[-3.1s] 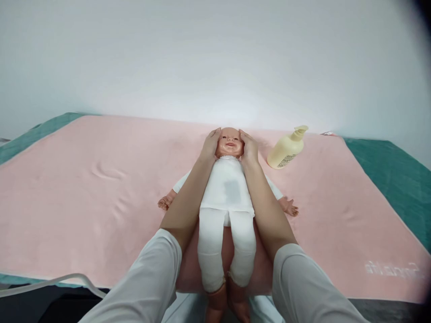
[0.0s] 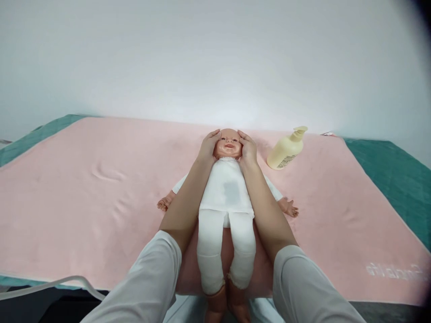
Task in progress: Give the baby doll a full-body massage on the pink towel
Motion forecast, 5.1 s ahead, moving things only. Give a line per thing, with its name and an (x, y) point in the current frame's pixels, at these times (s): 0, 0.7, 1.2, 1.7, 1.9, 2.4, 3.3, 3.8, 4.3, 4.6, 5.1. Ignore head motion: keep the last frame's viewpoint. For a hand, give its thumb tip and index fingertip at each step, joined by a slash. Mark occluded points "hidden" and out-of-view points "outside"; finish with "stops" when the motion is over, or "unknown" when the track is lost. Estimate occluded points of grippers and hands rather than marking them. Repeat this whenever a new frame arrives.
right hand: (238, 138)/(237, 130) (238, 138)/(238, 130) (239, 133)/(236, 132) (229, 156)/(239, 137) (228, 155)/(239, 136) (228, 153)/(239, 136) (236, 149)/(239, 136) (229, 153)/(240, 136) (230, 151)/(240, 136) (234, 149)/(240, 136) (237, 149)/(240, 136)

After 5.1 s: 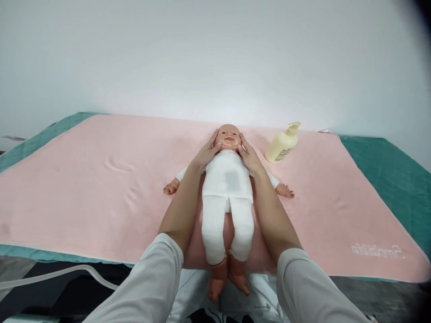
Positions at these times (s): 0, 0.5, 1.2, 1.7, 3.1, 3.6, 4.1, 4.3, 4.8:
left hand: (224, 141)/(218, 128) (230, 146)/(218, 129) (228, 145)/(219, 129) (223, 141)/(217, 129) (227, 144)/(217, 130) (224, 142)/(217, 129) (230, 149)/(216, 129) (230, 147)/(217, 130) (227, 143)/(218, 129)
right hand: (237, 143)/(240, 132) (231, 145)/(240, 131) (233, 144)/(240, 132) (237, 143)/(240, 132) (234, 143)/(240, 132) (237, 143)/(240, 132) (230, 146)/(241, 132) (228, 146)/(240, 132) (234, 142)/(240, 132)

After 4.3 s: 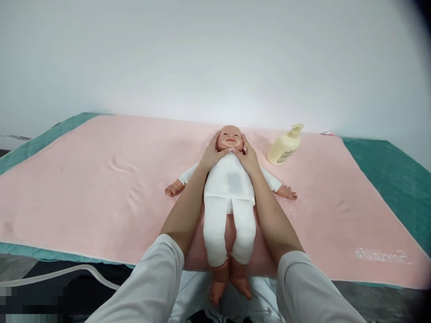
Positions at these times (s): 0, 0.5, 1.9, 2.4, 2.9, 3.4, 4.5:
left hand: (232, 149)/(219, 131) (229, 144)/(220, 130) (228, 142)/(218, 132) (228, 142)/(220, 134) (223, 140)/(220, 133) (221, 138)/(220, 134) (226, 143)/(219, 134)
right hand: (230, 148)/(242, 133) (237, 144)/(242, 133) (236, 144)/(245, 136) (233, 147)/(244, 136) (238, 143)/(243, 136) stops

